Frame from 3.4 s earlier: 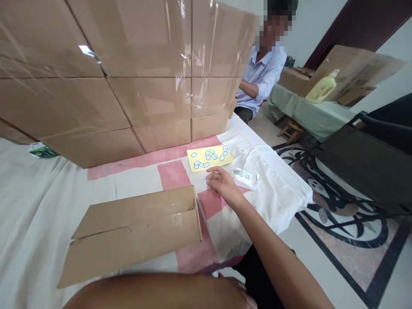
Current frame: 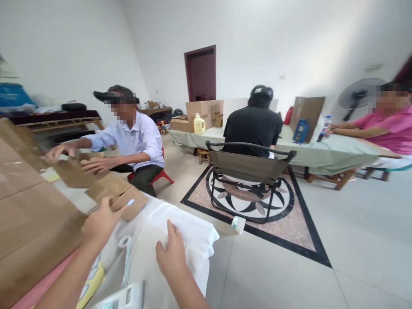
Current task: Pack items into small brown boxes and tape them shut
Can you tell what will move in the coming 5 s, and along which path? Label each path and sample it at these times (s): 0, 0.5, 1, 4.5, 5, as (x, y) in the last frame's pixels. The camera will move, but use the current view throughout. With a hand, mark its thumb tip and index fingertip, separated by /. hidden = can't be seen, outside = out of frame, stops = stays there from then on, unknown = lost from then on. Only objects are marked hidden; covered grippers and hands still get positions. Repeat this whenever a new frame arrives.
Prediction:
small brown cardboard box: (117, 195) (102, 198) stops
small blue and white label sticker: (131, 203) (110, 202) hidden hidden hidden
right hand: (160, 244)/(169, 220) (141, 251)/(143, 235) unknown

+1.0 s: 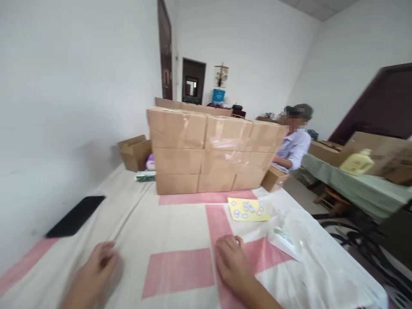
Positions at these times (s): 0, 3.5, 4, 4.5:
small brown cardboard box: (135, 153) hidden hidden (242, 233)
purple tissue pack: (151, 162) hidden (208, 298) (224, 297)

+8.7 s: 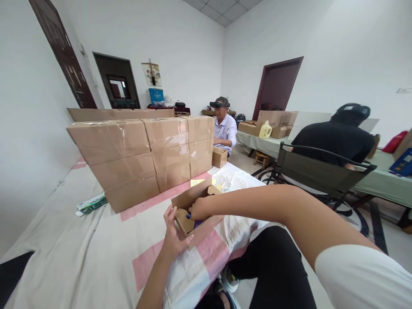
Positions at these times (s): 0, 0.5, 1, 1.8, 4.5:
small brown cardboard box: (196, 213) (201, 222) (198, 213) stops
purple tissue pack: hidden (197, 219) (198, 202) hidden hidden
left hand: (192, 231)/(175, 207) (185, 233)/(174, 208) (178, 229)/(177, 217) (194, 227)/(193, 212) (200, 222)/(189, 209)

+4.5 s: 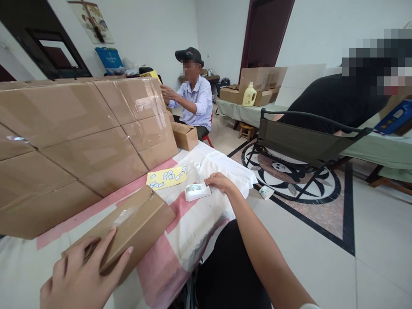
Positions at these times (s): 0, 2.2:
right hand: (203, 182)/(213, 180) (213, 179)/(217, 174)

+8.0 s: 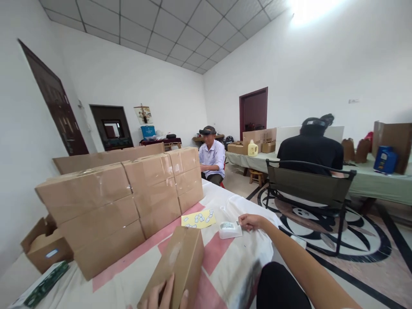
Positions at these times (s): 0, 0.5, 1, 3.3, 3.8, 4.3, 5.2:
strip of clear tape: hidden hidden hidden (235, 218) (237, 219) (234, 208) (172, 243)
right hand: (241, 225)/(241, 223) (241, 225)/(242, 223) (241, 226)/(241, 223) (239, 224)/(242, 223) (240, 229)/(241, 225) (238, 217)/(240, 215) (166, 248)/(166, 227)

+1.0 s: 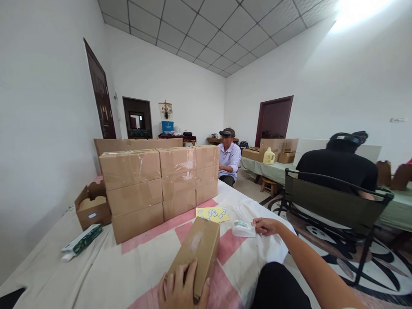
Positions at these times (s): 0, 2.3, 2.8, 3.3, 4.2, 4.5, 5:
strip of clear tape: hidden (251, 222) (252, 223) (252, 211) (193, 229) (195, 229) (203, 225)
right hand: (256, 230)/(256, 227) (255, 228)/(257, 228) (255, 233)/(256, 229) (256, 220)/(257, 218) (190, 232)/(187, 214) (191, 234)/(193, 222) (203, 235)/(215, 225)

